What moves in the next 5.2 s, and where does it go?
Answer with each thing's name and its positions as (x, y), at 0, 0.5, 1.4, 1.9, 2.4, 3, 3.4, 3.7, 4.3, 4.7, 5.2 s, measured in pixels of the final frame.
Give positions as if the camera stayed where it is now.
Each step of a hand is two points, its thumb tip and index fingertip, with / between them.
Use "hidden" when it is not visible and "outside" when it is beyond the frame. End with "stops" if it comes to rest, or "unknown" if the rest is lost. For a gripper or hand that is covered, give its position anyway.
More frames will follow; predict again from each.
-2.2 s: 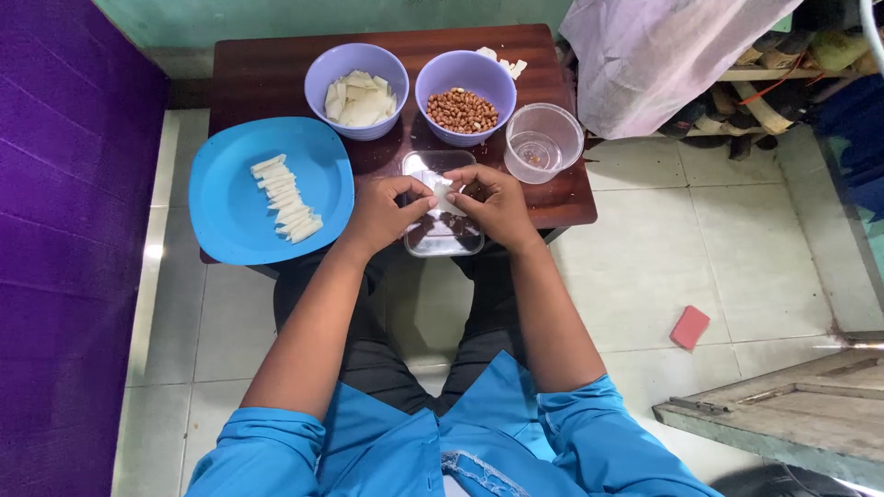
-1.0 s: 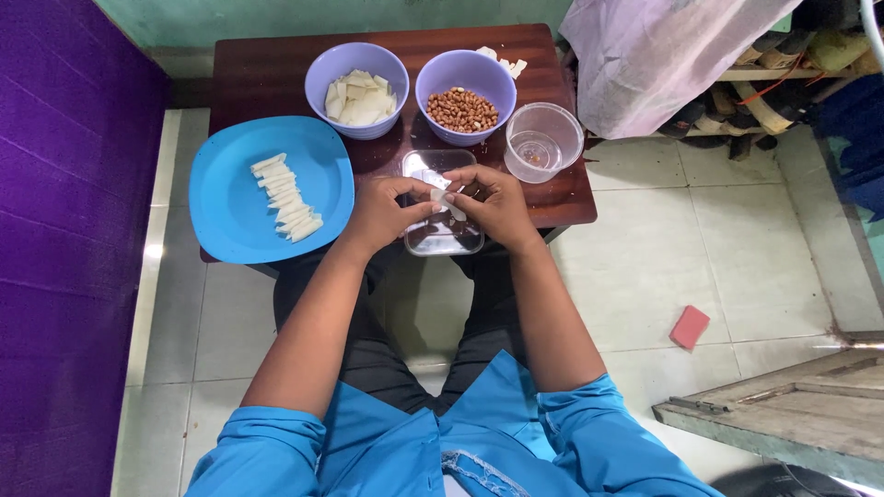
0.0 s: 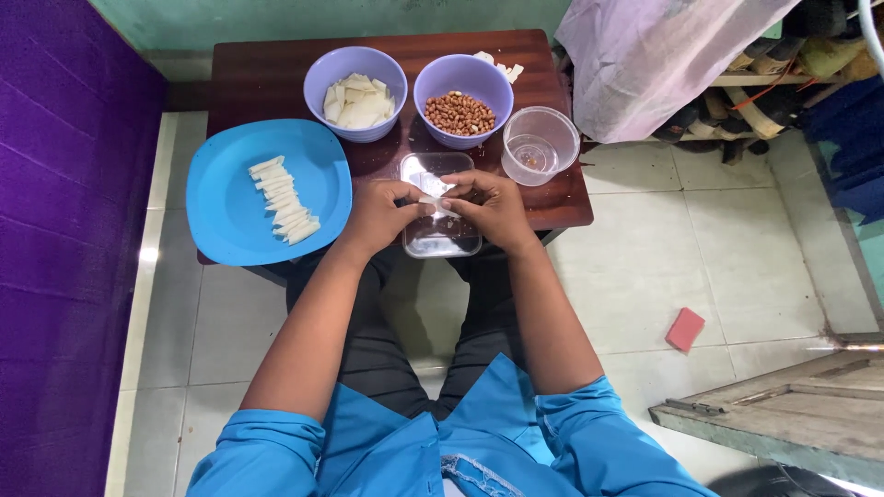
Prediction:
left hand: (431, 211)/(426, 201) (429, 211)/(426, 195) (429, 200)/(425, 203) (426, 199)/(430, 190) (425, 187)/(428, 198) (430, 192)/(427, 198) (424, 200)/(428, 188) (428, 202)/(429, 188) (427, 196)/(430, 188) (429, 197)/(425, 195) (425, 188)/(423, 195)

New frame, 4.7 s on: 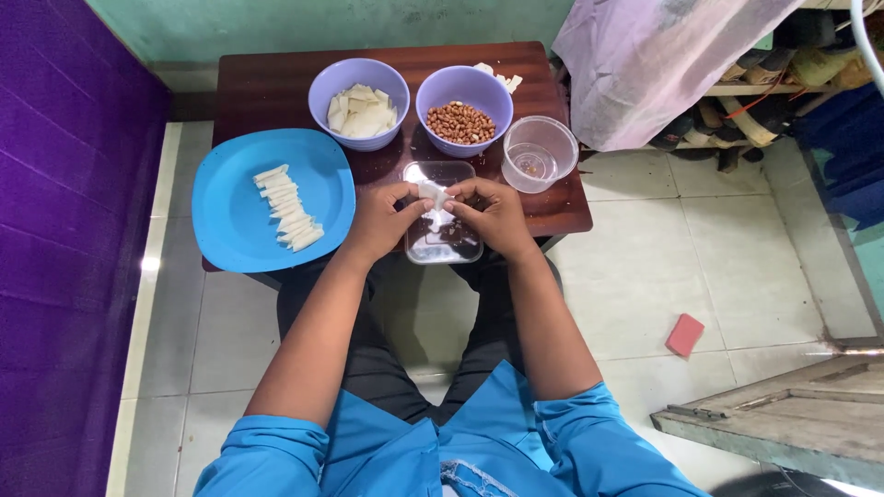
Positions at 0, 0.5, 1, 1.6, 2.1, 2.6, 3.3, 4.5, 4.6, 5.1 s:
thin white pastry wrapper: (434, 195) (433, 195) (433, 195) (434, 195) (435, 196) (436, 197) (439, 214) stops
left hand: (430, 207)/(426, 206) (426, 199)/(424, 205) (427, 202)/(424, 207) (429, 197)/(426, 210) (427, 197)/(423, 214) (428, 197)/(425, 214) (427, 212)/(429, 201) (442, 161)/(454, 153) (448, 128)/(461, 117) (456, 120)/(450, 114)
right hand: (447, 208)/(448, 194) (448, 208)/(449, 194) (447, 208)/(449, 194) (447, 207)/(449, 193) (447, 208)/(449, 193) (445, 209)/(448, 192) (445, 212)/(445, 180) (476, 142)/(469, 128) (481, 131)/(475, 120) (484, 120)/(485, 114)

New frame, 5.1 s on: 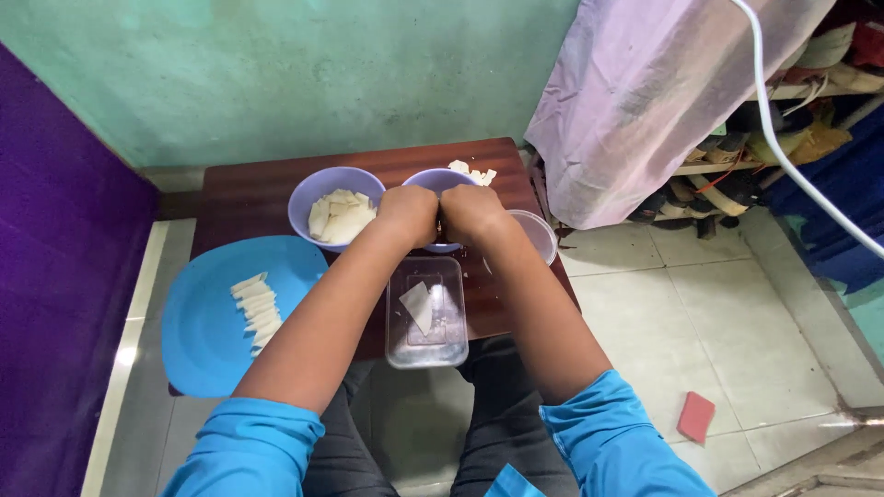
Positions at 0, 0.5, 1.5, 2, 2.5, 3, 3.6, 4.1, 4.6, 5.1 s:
thin white pastry wrapper: (417, 305) (417, 305) (412, 318) (409, 303) (401, 292) (400, 292) (406, 292) (410, 303) (414, 312) (414, 310)
left hand: (427, 228)/(422, 222) (429, 222)/(428, 217) (407, 330)/(401, 300) (405, 326)/(405, 311) (399, 326)/(403, 312) (394, 330)/(397, 313) (392, 329)/(400, 328) (395, 324)/(404, 308) (409, 334)/(400, 308) (395, 329)/(400, 321)
right hand: (455, 227)/(457, 220) (454, 221)/(460, 216) (424, 322)/(421, 311) (419, 315)/(415, 304) (417, 308)/(422, 294) (417, 312)/(417, 296) (415, 316)/(416, 300) (413, 326)/(415, 311) stops

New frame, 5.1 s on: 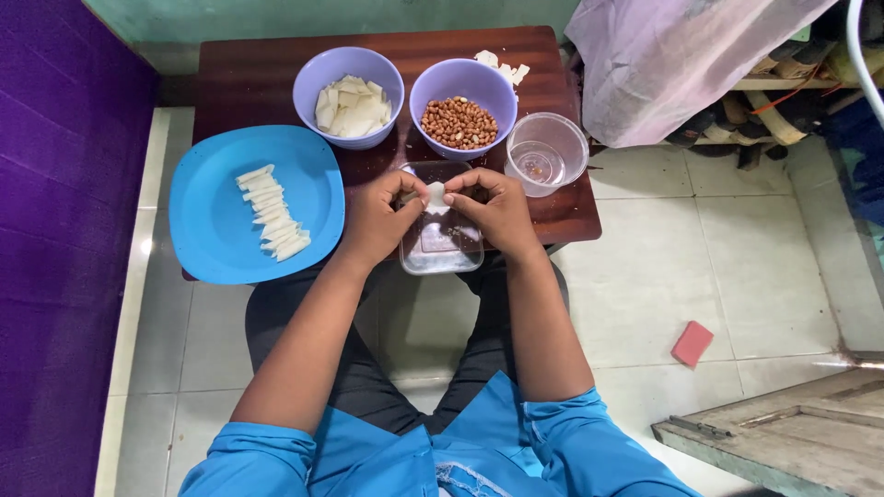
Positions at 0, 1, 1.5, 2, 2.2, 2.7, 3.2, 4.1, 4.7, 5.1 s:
thin white pastry wrapper: (437, 199) (426, 204) (429, 199) (431, 197) (433, 200) (436, 212) stops
left hand: (421, 207)/(427, 199) (428, 213)/(439, 191) (423, 203)/(427, 177) (424, 205)/(420, 174) (428, 208)/(427, 188) (432, 216)/(436, 200) (428, 211)/(432, 188) (435, 211)/(434, 176) stops

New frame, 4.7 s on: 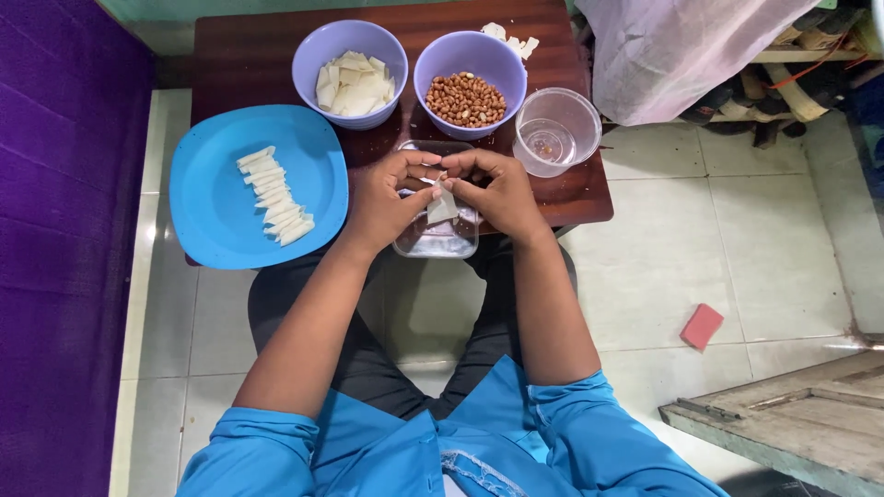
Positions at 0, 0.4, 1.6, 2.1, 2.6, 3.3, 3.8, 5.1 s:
left hand: (441, 196)/(438, 160) (437, 194)/(435, 156) (436, 194)/(435, 173) (439, 197)/(438, 177) (437, 198)/(437, 176) (439, 201)/(439, 180) (438, 200)/(439, 167) (444, 199)/(440, 173)

